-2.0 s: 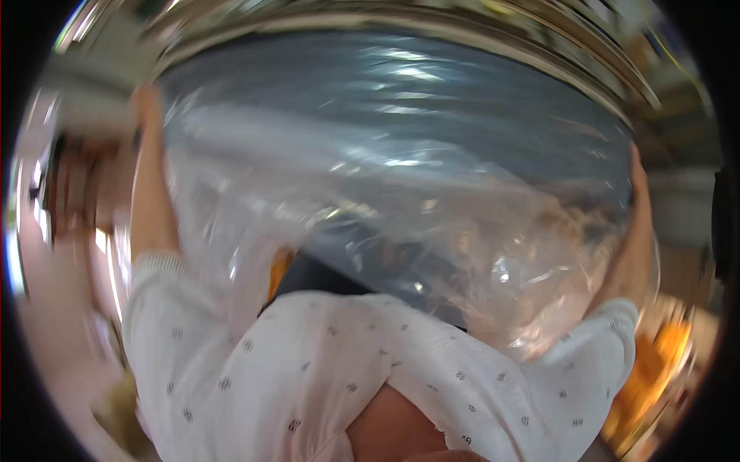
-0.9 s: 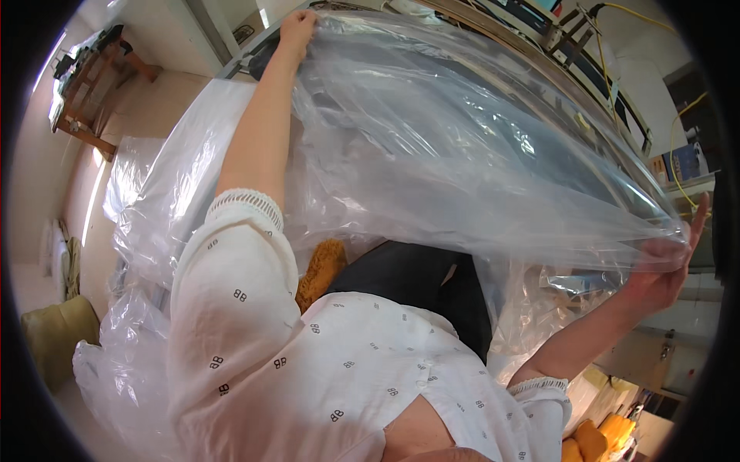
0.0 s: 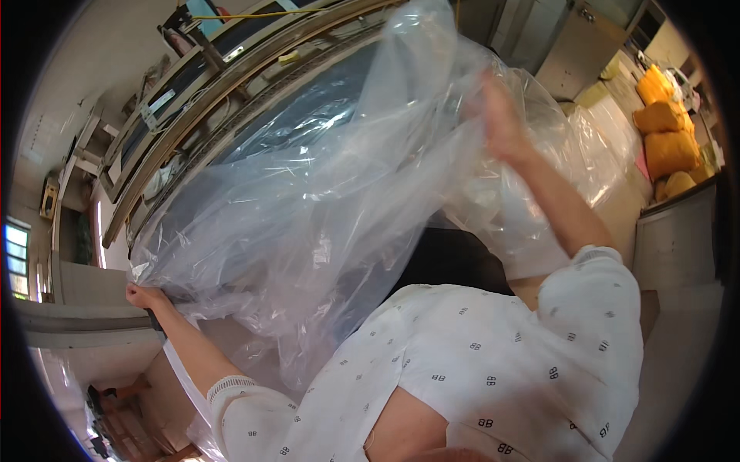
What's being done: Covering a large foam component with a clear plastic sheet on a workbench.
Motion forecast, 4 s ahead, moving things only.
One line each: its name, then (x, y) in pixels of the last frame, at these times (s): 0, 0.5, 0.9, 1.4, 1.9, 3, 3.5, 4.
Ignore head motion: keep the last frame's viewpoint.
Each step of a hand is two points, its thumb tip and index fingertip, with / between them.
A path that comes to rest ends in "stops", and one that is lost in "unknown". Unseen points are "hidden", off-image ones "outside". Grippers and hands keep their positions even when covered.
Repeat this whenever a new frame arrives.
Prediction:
clear plastic sheet: (330, 196) (378, 189) (360, 181) (359, 179) (345, 197) (302, 204) (301, 204) (339, 218)
left hand: (131, 280)/(132, 278) (135, 260)/(134, 261) (132, 315)/(132, 317) (135, 316)/(133, 319) (129, 367)/(129, 365) (135, 247)/(136, 247) (133, 246)/(132, 254) (123, 280)/(125, 278)

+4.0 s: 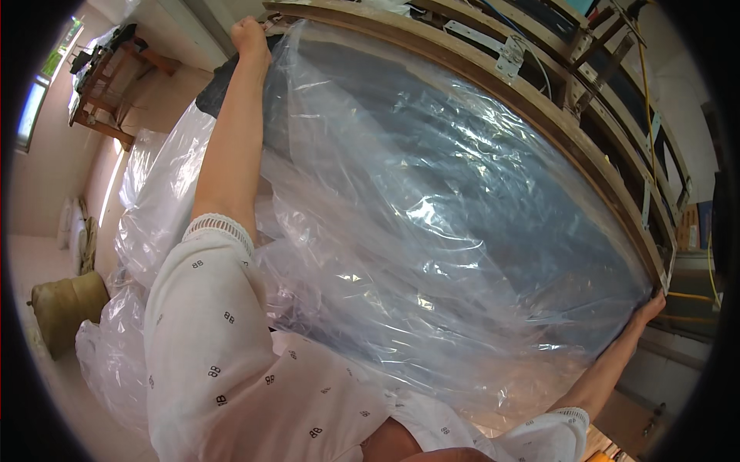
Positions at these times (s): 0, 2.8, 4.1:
clear plastic sheet: (428, 231) (431, 326) (467, 290)
left hand: (251, 18)/(256, 19) (172, 99)/(171, 99) (196, 60)/(200, 58)
right hand: (663, 289)/(660, 286) (544, 383)/(550, 378) (627, 312)/(633, 300)

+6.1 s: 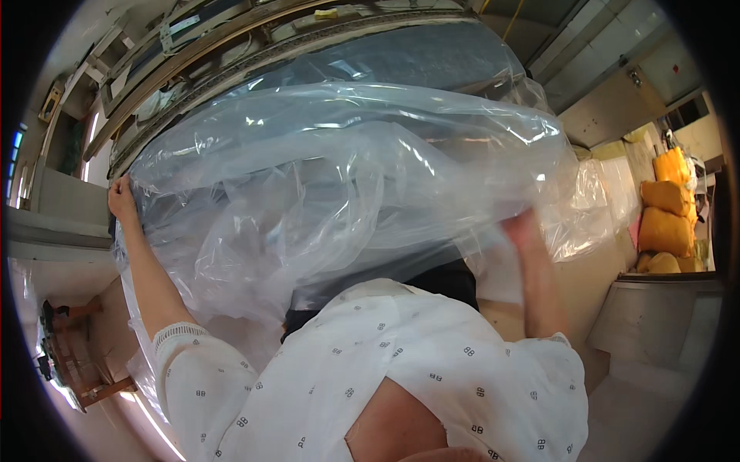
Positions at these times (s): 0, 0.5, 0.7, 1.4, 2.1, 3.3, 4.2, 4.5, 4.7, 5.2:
clear plastic sheet: (347, 185) (393, 158) (355, 171) (356, 162) (323, 154) (333, 139) (350, 161) (378, 158) (390, 156) (366, 167)
left hand: (127, 173)/(125, 177) (115, 193)/(115, 197) (108, 238)/(108, 243) (93, 258)/(93, 259) (82, 220)/(82, 217) (101, 195)/(105, 194) (150, 122)/(147, 118) (413, 45)/(401, 39) (371, 60)/(367, 66) (118, 262)/(119, 269)
right hand: (524, 191)/(515, 187) (588, 58)/(592, 44) (492, 87)/(494, 68) (441, 38)/(442, 37) outside (471, 11)/(480, 16) (494, 49)/(487, 54) (469, 46)/(463, 48) (468, 53)/(472, 46) (477, 63)/(480, 62)

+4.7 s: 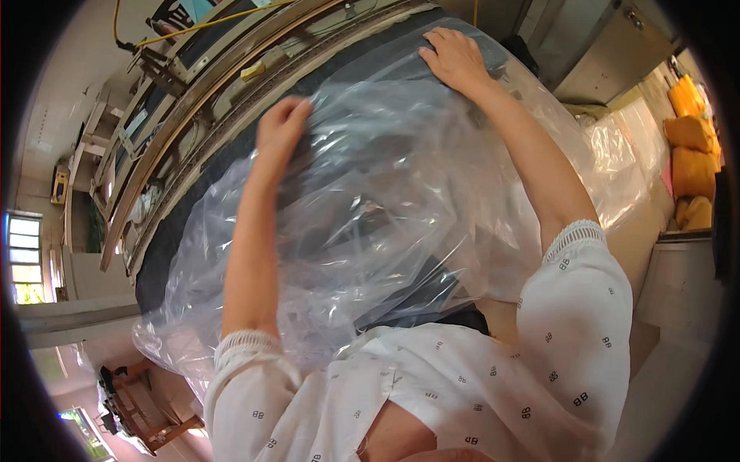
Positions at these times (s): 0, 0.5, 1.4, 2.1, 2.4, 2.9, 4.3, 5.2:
clear plastic sheet: (364, 208) (343, 225) (323, 260) (317, 248) (328, 241) (295, 257) (288, 221) (290, 203)
left hand: (311, 108)/(312, 114) (156, 338)/(158, 343) (140, 256)/(139, 259) (157, 278)/(157, 278) (158, 280)/(155, 277) (136, 343)/(135, 338) (141, 230)/(141, 237) (135, 249)/(133, 246)
right hand: (428, 52)/(432, 40) (441, 64)/(447, 58) (376, 298)/(369, 297) (503, 189)/(508, 192) (387, 99)/(384, 76) (371, 117)/(373, 98) (382, 14)/(398, 5) outside/(394, 4)

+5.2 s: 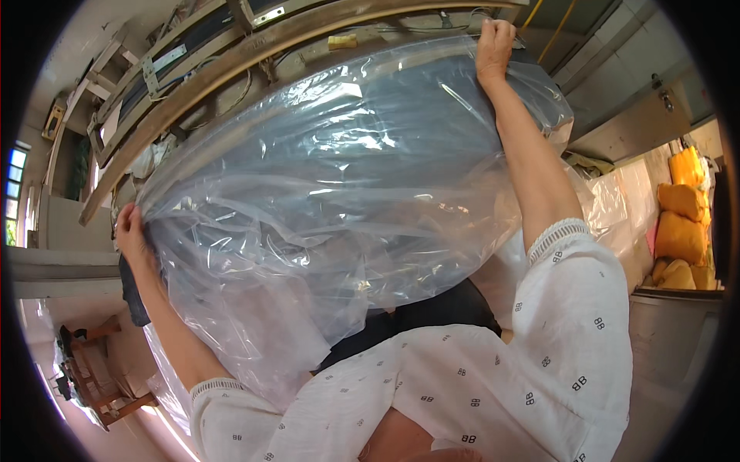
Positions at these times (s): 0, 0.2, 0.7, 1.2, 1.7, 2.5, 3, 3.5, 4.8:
clear plastic sheet: (341, 202) (322, 233) (353, 285) (428, 283) (471, 243) (389, 239) (406, 220) (400, 205) (283, 236)
left hand: (122, 222)/(120, 217) (82, 312)/(74, 304) (142, 426)/(132, 421) (406, 151)/(416, 124) (451, 121)/(451, 106) (103, 297)/(102, 300) (104, 274)/(106, 276) (113, 312)/(112, 314) (113, 273)/(110, 274)
right hand: (480, 20)/(481, 26) (467, 59)/(464, 62) (415, 166)/(410, 152) (453, 190)/(447, 152) (502, 168)/(467, 138) (536, 118)/(538, 116) (606, 103)/(611, 99) (518, 92)/(522, 62) (427, 97)/(292, 138)

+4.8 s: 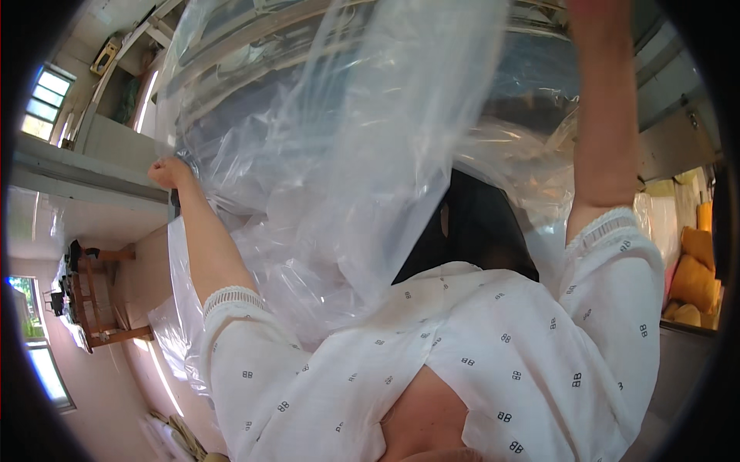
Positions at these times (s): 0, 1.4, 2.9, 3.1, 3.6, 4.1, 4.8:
clear plastic sheet: (341, 167) (510, 149) (424, 153) (404, 135) (387, 148) (387, 152) (381, 148)
left hand: (162, 162)/(158, 164) (177, 138)/(174, 139) (124, 241)/(124, 239) (106, 201)/(110, 199) (185, 116)/(185, 118) (179, 121)/(174, 128) (169, 133)/(169, 134)

